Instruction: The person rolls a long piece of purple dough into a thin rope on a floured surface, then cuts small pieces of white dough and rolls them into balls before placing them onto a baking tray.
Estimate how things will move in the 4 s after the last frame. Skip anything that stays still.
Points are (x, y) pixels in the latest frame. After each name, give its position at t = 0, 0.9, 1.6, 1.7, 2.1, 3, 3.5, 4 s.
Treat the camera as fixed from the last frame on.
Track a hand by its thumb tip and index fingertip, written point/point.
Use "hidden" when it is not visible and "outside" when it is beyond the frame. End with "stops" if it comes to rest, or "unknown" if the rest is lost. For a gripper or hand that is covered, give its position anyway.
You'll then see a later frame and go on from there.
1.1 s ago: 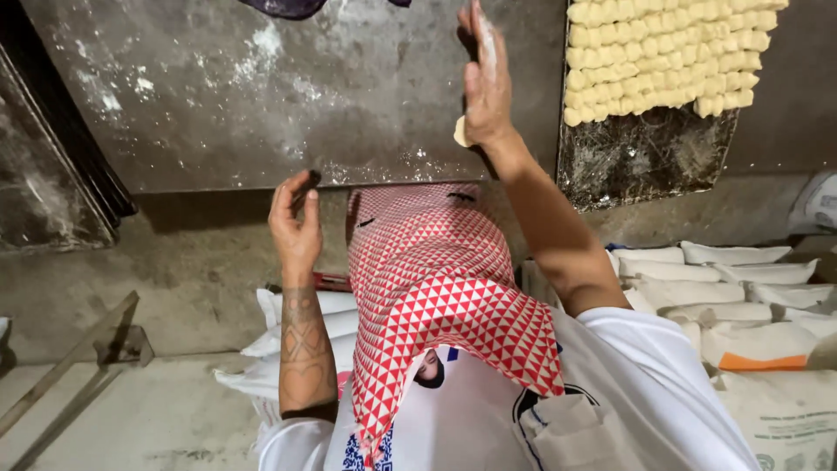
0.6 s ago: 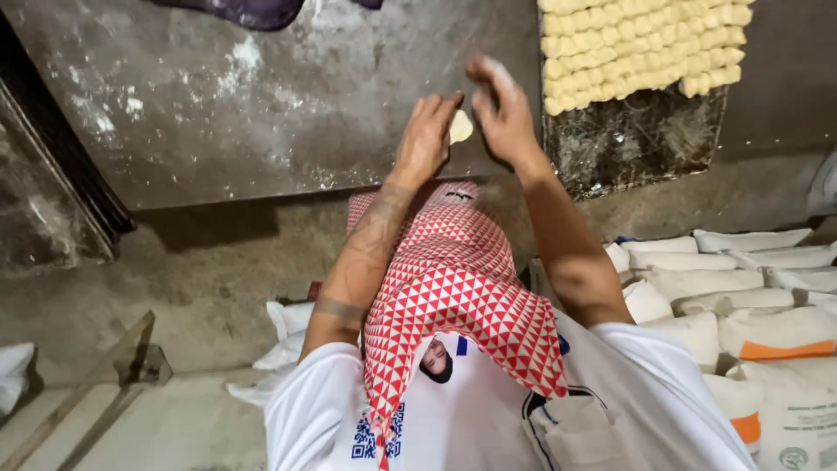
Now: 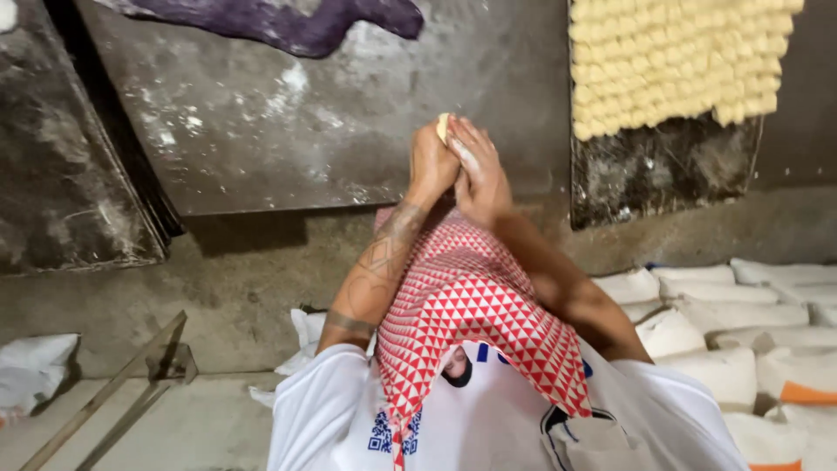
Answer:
pale yellow dough piece: (443, 127) (374, 13) (486, 67) (502, 74) (482, 125) (197, 217) (180, 183) (272, 161)
small lump of purple dough: hidden (466, 4) (497, 65) (492, 80) (480, 121) hidden hidden hidden
left hand: (460, 132)/(455, 131) (403, 13)/(385, 14) (490, 74)/(494, 45) (510, 68)/(513, 44) (499, 127)/(491, 96) (210, 192)/(226, 197) (163, 169)/(228, 146) (316, 166)/(305, 149)
right hand: (465, 163)/(452, 130) (443, 26)/outside (493, 85)/(496, 60) (508, 103)/(507, 70) (489, 135)/(504, 104) (214, 212)/(195, 192) (209, 192)/(203, 168) (286, 173)/(288, 151)

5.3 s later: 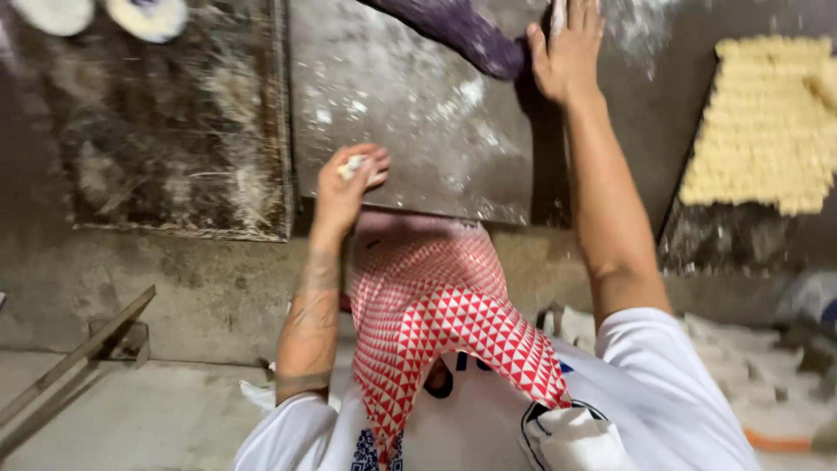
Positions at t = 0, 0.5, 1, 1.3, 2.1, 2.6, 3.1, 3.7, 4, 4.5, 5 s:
pale yellow dough piece: (352, 166) (316, 99) hidden hidden (574, 189) (582, 187) (569, 186) (555, 184) (548, 183) (432, 208) (193, 35)
left hand: (368, 156)/(368, 145) (334, 86)/(326, 93) (339, 74)/(337, 57) (379, 74)/(381, 53) (556, 194)/(558, 160) (562, 185)/(566, 178) (498, 214)/(502, 188) (488, 225)/(490, 201) (524, 188)/(530, 160) (429, 194)/(434, 187) (269, 46)/(205, 4)

